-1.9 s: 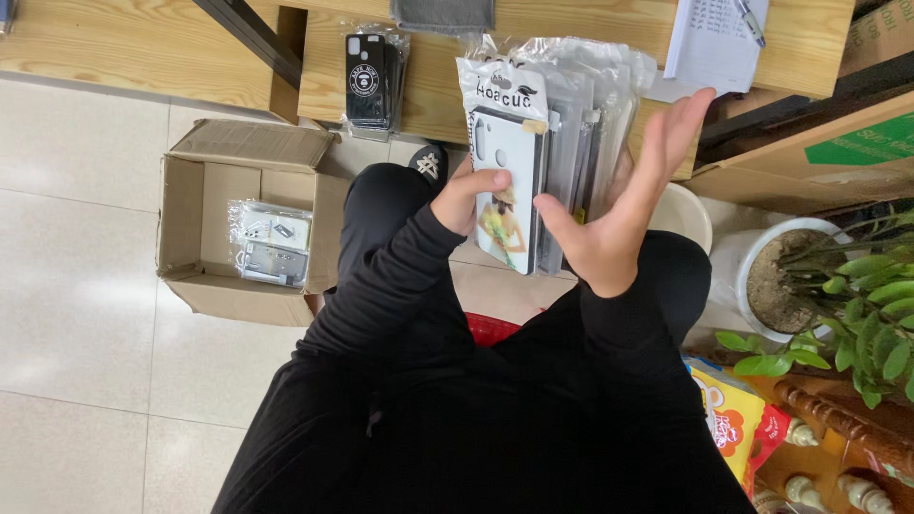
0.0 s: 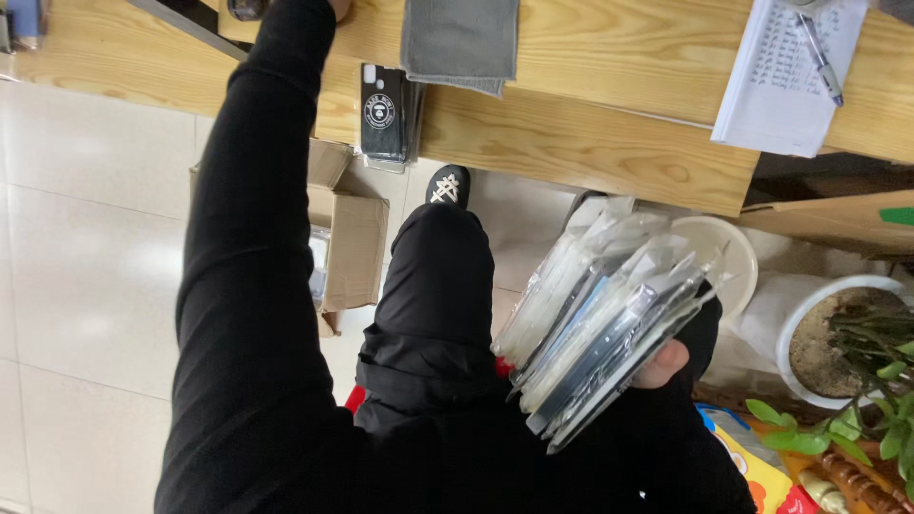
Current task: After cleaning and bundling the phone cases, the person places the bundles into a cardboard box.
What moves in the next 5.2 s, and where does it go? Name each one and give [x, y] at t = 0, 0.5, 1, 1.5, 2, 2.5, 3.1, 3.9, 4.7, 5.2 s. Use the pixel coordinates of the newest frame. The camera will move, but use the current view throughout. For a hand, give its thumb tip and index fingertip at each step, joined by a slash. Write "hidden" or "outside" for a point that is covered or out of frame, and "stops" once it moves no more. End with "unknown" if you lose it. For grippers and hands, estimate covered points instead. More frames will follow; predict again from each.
stack of packaged phone cases: [600, 328] [606, 280] [602, 276] [614, 351] [558, 436] [543, 449] [585, 427] [531, 419] [525, 439] [527, 431]
yellow rubber band: hidden hidden hidden [513, 287] hidden hidden [460, 442] [452, 378] outside outside
right hand: [671, 327]/[632, 277] [650, 298]/[633, 254] [642, 298]/[622, 260] [677, 356]/[633, 336] [633, 440]/[587, 420] [619, 455]/[585, 454] [656, 471]/[627, 408] [535, 454]/[570, 405] [514, 476]/[544, 415] [516, 467]/[559, 406]

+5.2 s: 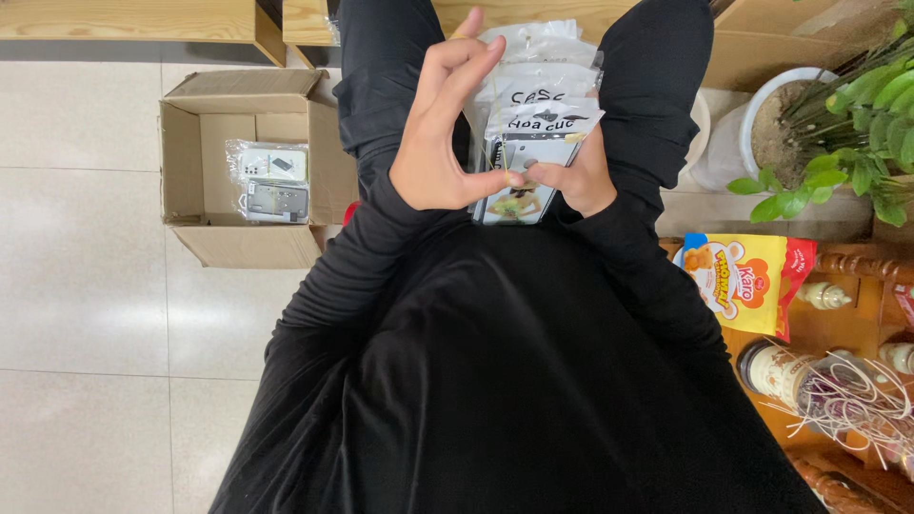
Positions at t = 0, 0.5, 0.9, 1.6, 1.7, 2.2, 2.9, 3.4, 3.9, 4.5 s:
stack of packaged phone cases: [531, 131] [534, 134] [534, 141] [532, 136] [535, 136] [541, 143] [520, 140] [516, 141] [493, 114] [426, 120]
yellow rubber band: [507, 136] [510, 125] [512, 127] [590, 59] [595, 65] [549, 111] [488, 128] [500, 111] [351, 71] hidden
left hand: [527, 186]/[500, 50] [531, 174]/[494, 47] [534, 187]/[511, 68] [525, 171]/[500, 52] [525, 172]/[504, 56] [522, 169]/[546, 76] [487, 159]/[485, 80] [504, 160]/[500, 80] [413, 178]/[420, 88] [435, 209]/[331, 83]
right hand: [528, 173]/[557, 95] [529, 193]/[540, 124] [587, 113]/[575, 50] [671, 73]/[660, 86] [662, 77]/[662, 92] [638, 41]/[622, 39] [564, 53]/[520, 85] [506, 189]/[571, 67] [496, 166]/[555, 26] [434, 213]/[425, 138]

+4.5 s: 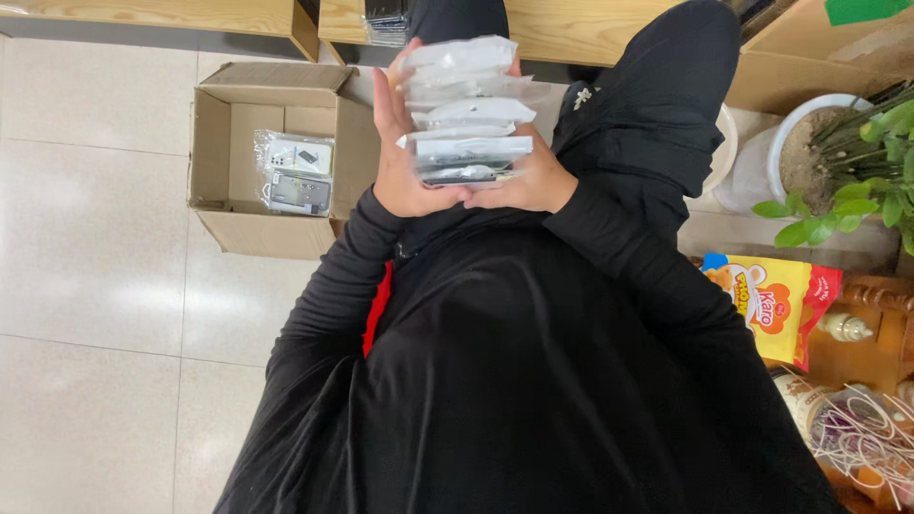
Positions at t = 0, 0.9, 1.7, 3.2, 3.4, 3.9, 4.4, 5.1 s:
stack of packaged phone cases: [463, 117] [497, 170] [505, 171] [514, 160] [515, 152] [515, 131] [531, 155] [531, 156]
left hand: [465, 204]/[377, 74] [422, 127]/[482, 102] [428, 134]/[480, 129] [442, 134]/[508, 136] [455, 121]/[499, 118] [506, 193]/[463, 78] [520, 229]/[483, 88] [500, 229]/[501, 101]
right hand: [462, 210]/[458, 135] [551, 200]/[548, 157] [568, 187]/[544, 172] [541, 193]/[492, 177] [485, 208]/[520, 161] [510, 187]/[590, 64] [579, 79]/[530, 64] [581, 78]/[570, 63]

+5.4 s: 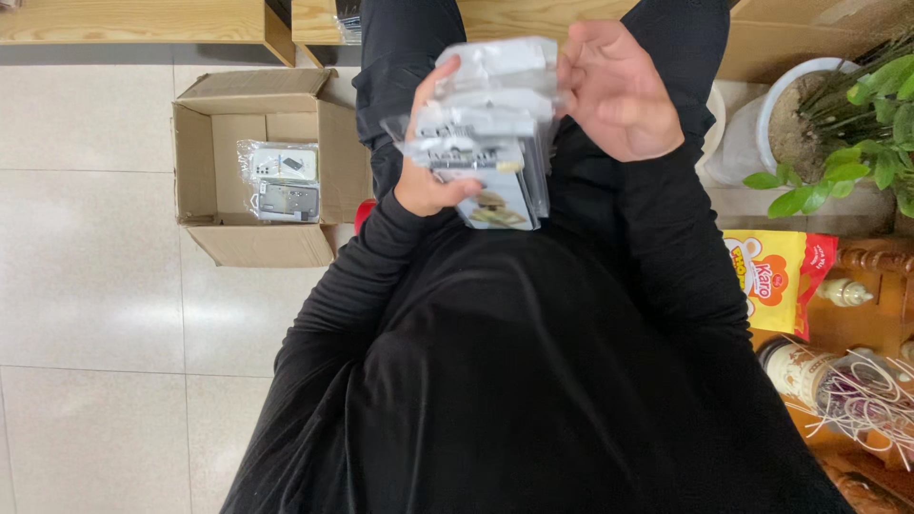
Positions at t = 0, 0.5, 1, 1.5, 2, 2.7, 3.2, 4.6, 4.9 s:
stack of packaged phone cases: [493, 136] [541, 132] [533, 132] [535, 133] [539, 133] [505, 133] [463, 130] outside outside
yellow rubber band: hidden hidden [475, 46] [583, 114] [574, 162] [501, 205] [474, 162] outside outside
left hand: [483, 192]/[455, 75] [502, 189]/[503, 44] [489, 170]/outside [506, 168]/[491, 117] [498, 158]/[491, 152] [498, 196]/[451, 79] [422, 139]/[449, 101] outside outside
right hand: [598, 124]/[576, 40] [560, 171]/[588, 29] [549, 158]/[585, 27] [553, 170]/[599, 92] [554, 167]/[578, 132] [525, 192]/[539, 201] [537, 164]/[548, 87] outside outside

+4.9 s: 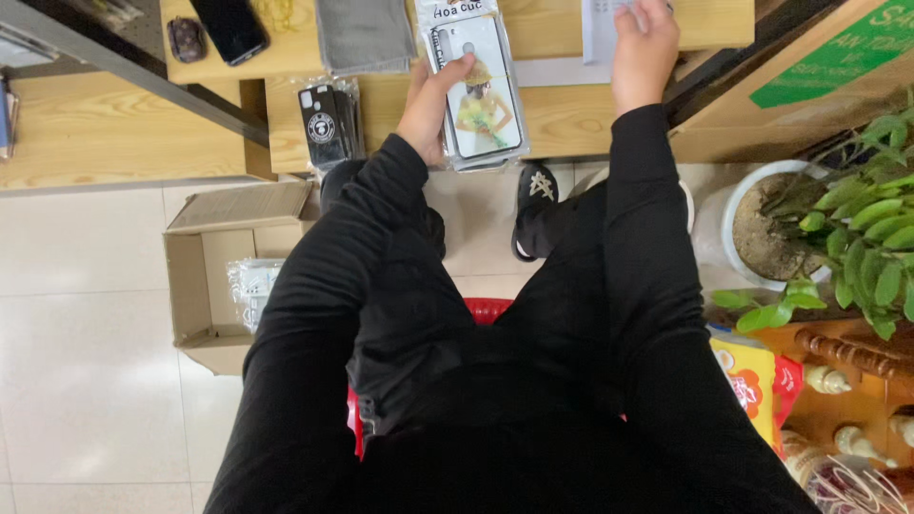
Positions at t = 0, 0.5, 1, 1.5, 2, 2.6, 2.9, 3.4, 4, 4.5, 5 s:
stack of packaged phone cases: [476, 83] outside outside outside outside outside outside outside hidden hidden hidden
lined notebook with handwritten list: [611, 26] [600, 12] [614, 10] [606, 31] [557, 34] [380, 48] [403, 48] [519, 120] [486, 85] [473, 74] [479, 81]
clear ballpoint pen: [636, 9] outside [667, 32] [655, 81] [624, 114] [487, 71] [547, 62] [605, 52] [511, 138] [506, 152] [500, 151]
left hand: [469, 67]/[458, 55] outside [488, 73]/outside [457, 112]/[437, 82] [517, 113]/[512, 64] [310, 69]/[423, 12] [325, 60]/[435, 20] [467, 121]/[521, 112] [425, 114]/[482, 87] [405, 85]/[499, 62] [411, 93]/[497, 71]
right hand: [622, 2]/outside [619, 7]/outside [642, 38]/[655, 47] [612, 74]/[632, 80] [579, 115]/[594, 101] [451, 93]/[445, 92] [574, 80]/[541, 102] [670, 23]/[599, 79] [464, 133]/[475, 123] [460, 137]/[474, 139] [455, 134]/[464, 140]

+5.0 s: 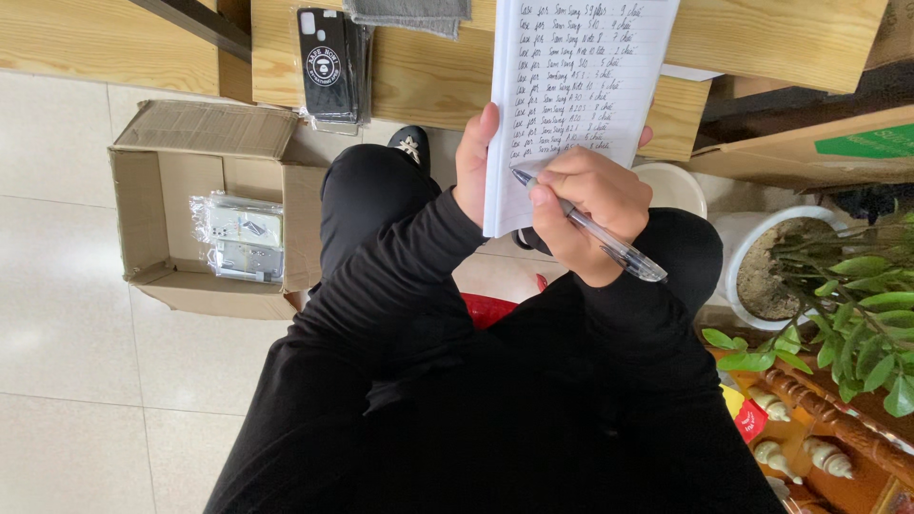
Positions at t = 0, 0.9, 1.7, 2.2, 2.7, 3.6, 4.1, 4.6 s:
clear ballpoint pen: [590, 226] [593, 229] [601, 223] [600, 221] [602, 223] [609, 221] stops
left hand: [487, 106]/[596, 84] [486, 114]/[559, 100] [482, 108]/[573, 91] [486, 112]/[566, 99] [487, 112]/[569, 100] [480, 107]/[559, 96] stops
right hand: [537, 187]/[544, 193] [541, 178]/[551, 205] [549, 174]/[561, 199] [554, 178]/[563, 197] [556, 180]/[565, 198] [564, 175]/[575, 195] stops

